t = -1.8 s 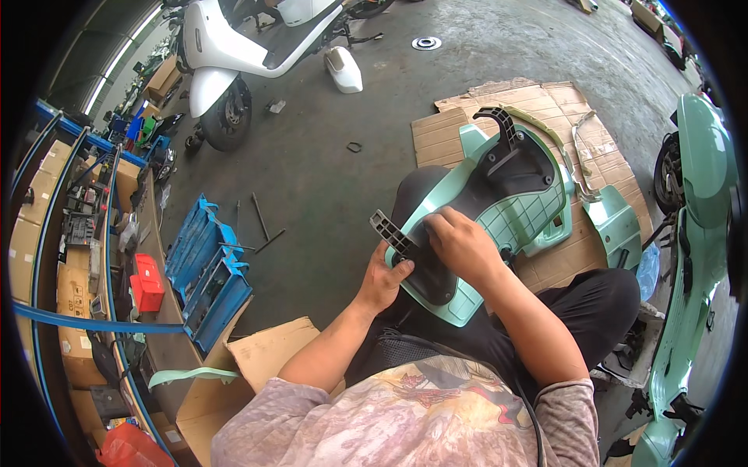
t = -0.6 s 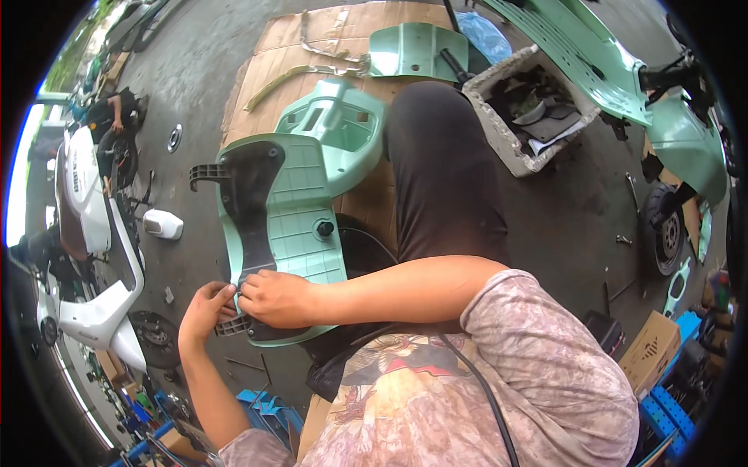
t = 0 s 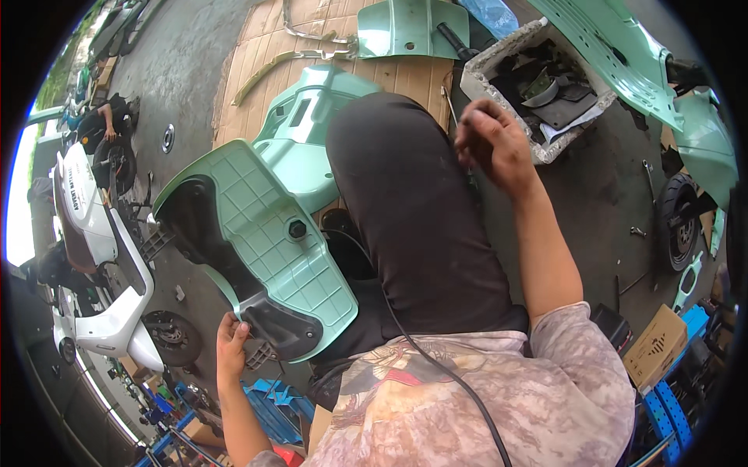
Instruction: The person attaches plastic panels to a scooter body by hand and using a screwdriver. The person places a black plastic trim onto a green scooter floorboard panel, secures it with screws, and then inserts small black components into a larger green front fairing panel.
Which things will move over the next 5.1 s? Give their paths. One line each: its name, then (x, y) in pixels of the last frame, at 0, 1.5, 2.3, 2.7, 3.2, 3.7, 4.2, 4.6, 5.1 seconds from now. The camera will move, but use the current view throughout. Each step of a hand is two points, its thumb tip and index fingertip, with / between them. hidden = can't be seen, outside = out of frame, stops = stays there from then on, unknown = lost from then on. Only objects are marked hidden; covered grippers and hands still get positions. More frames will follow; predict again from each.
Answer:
green panel with black trim and hinges: (255, 248) (249, 275) (242, 281) (235, 280) stops
long screwdriver with green and black handle: (451, 110) (353, 293) (303, 395) (297, 423) (297, 360) (293, 362) (283, 390) (299, 371) (300, 367)
left hand: (246, 322)/(247, 318) (285, 315)/(280, 309) (282, 312)/(279, 311) stops
right hand: (463, 129)/(454, 135) (433, 354)/(388, 300) outside outside outside/(262, 463) outside/(281, 454) outside/(243, 466) outside/(276, 449) outside/(256, 438)

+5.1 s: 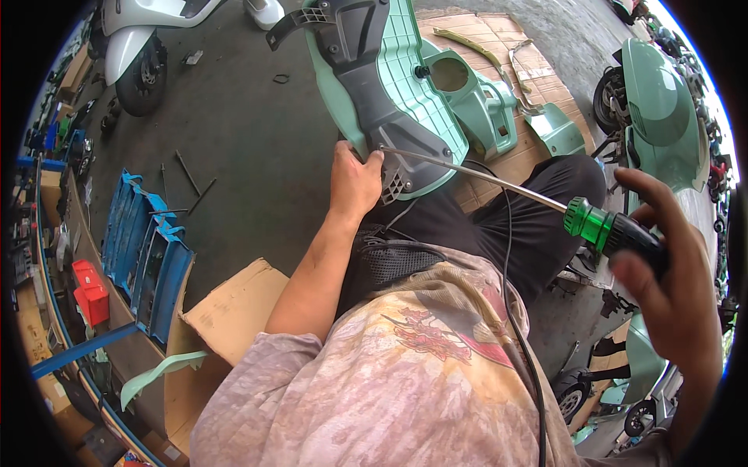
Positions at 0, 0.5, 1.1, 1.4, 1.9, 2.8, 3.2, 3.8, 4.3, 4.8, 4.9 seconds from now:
green panel with black trim and hinges: (381, 93) (376, 93) (390, 91) (378, 95) (371, 93) (342, 109) (301, 128) (292, 131) (372, 113) (431, 113) (428, 121)
long screwdriver with green and black handle: (538, 198) (533, 196) (540, 207) (540, 192) (519, 192) (582, 172) (516, 198) hidden hidden hidden hidden
small metal screw: hidden hidden hidden hidden hidden hidden hidden hidden hidden (461, 92) (422, 99)
left hand: (376, 153)/(351, 148) (377, 151)/(353, 147) (382, 148)/(361, 145) (376, 151)/(353, 148) (359, 145)/(342, 149) (296, 60)/(279, 69) (268, 67)/(248, 77) (265, 63)/(263, 69) (337, 71)/(312, 62) (427, 92)/(394, 48) (421, 97)/(391, 57)
right hand: (611, 248)/(617, 199) (604, 255)/(615, 195) (598, 287)/(610, 195) (607, 247)/(620, 188) (593, 247)/(591, 194) (584, 212)/(587, 204) (516, 243)/(524, 241) (517, 145)/(522, 149) (568, 147)/(565, 144) (478, 105)/(472, 92) (437, 106)/(429, 94)

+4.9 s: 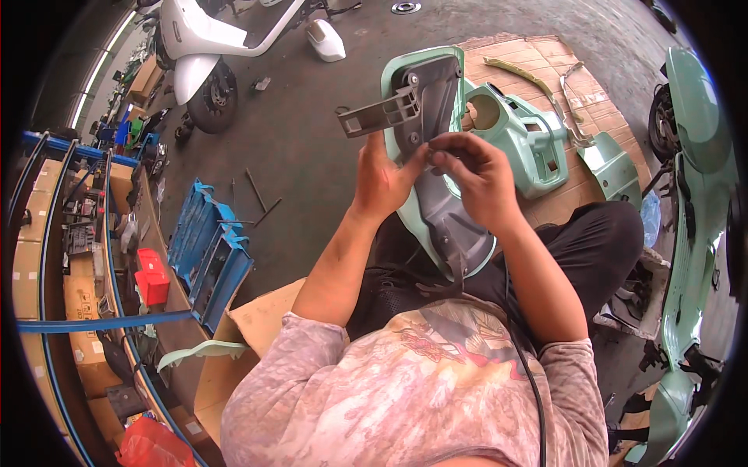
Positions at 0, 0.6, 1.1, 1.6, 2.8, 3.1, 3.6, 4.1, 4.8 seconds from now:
green panel with black trim and hinges: (437, 169) (428, 178) (427, 177) (428, 123) (443, 125) (453, 162) (455, 165) (452, 163) (397, 159)
small metal screw: (429, 149) (406, 145) (407, 146) hidden hidden hidden hidden hidden hidden
left hand: (430, 147)/(401, 111) (423, 156)/(399, 130) (423, 160)/(401, 129) (408, 154)/(399, 130) (431, 159)/(416, 131) (444, 167)/(427, 132) (446, 170)/(437, 136) (444, 168)/(434, 134) (339, 142)/(320, 114)
right hand: (442, 155)/(437, 144) (415, 149)/(411, 147) (412, 150)/(416, 145) (416, 159)/(423, 150) (433, 156)/(447, 160) (448, 162)/(452, 147) (450, 163)/(454, 147) (454, 161)/(458, 144) (618, 218)/(623, 202)

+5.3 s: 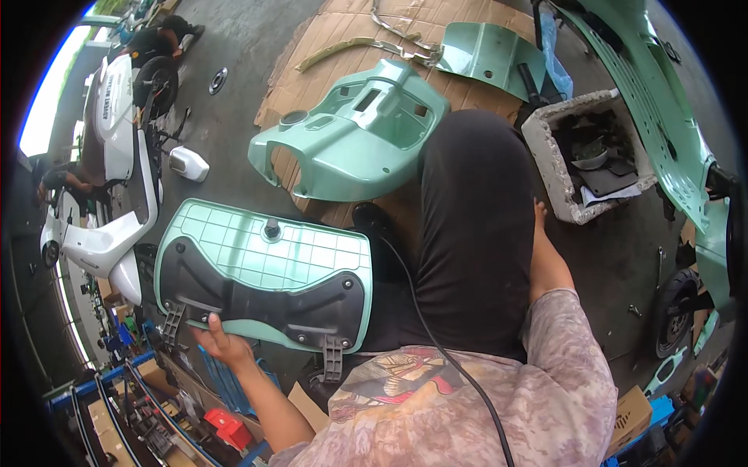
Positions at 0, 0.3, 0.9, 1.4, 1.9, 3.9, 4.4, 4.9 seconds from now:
green panel with black trim and hinges: (264, 278) (262, 277) (248, 297) (246, 306) (244, 307) (246, 314) stops
long screwdriver with green and black handle: hidden hidden (443, 118) (375, 250) (381, 261) hidden (316, 263) (290, 301)
left hand: (211, 317)/(194, 302) (225, 303)/(199, 291) (234, 296)/(201, 292) (233, 304)/(204, 292) stops
right hand: (518, 209)/(533, 199) (529, 183)/(541, 178) (607, 231)/(611, 132) (534, 375)/(574, 242) (521, 378)/(560, 252) unknown

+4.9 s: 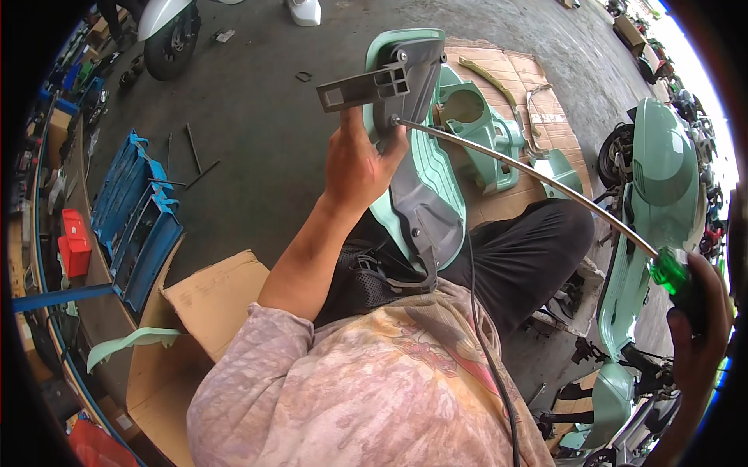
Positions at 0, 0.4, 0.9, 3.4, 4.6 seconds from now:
green panel with black trim and hinges: (416, 152) (416, 154) (418, 158) (393, 154) (227, 143)
long screwdriver with green and black handle: (579, 198) (587, 206) (593, 188) hidden (512, 257)
large green front fairing panel: (482, 134) (482, 134) (482, 134) (482, 134) (469, 143)
left hand: (405, 131)/(369, 86) (410, 131)/(371, 82) (412, 130)/(373, 83) (329, 124)/(312, 111) (213, 110)/(213, 118)
right hand: (674, 317)/(699, 268) (682, 306)/(702, 269) (689, 264)/(687, 240) unknown

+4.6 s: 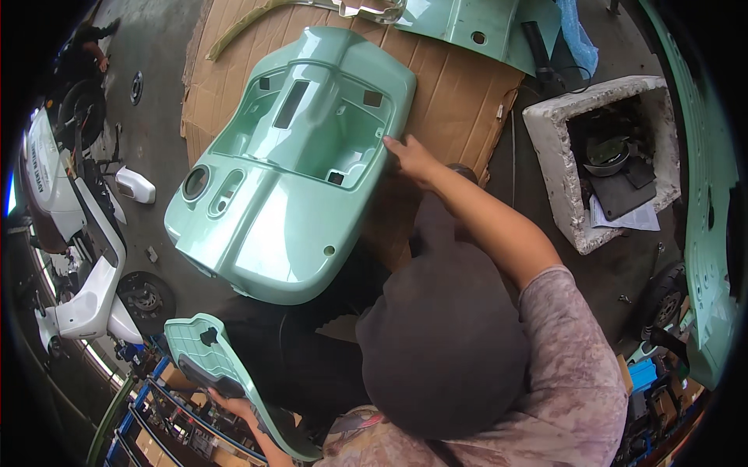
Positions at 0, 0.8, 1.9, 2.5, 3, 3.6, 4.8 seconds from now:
green panel with black trim and hinges: (228, 374) (226, 386) (244, 372) (223, 457) outside (211, 446) outside
large green front fairing panel: (292, 163) (222, 175) stops
left hand: (206, 389)/(210, 374) (210, 393)/(213, 378) (204, 394)/(197, 382) (227, 462)/(210, 453) outside outside outside
right hand: (383, 138)/(395, 145) (324, 123)/(325, 116) outside outside outside outside outside

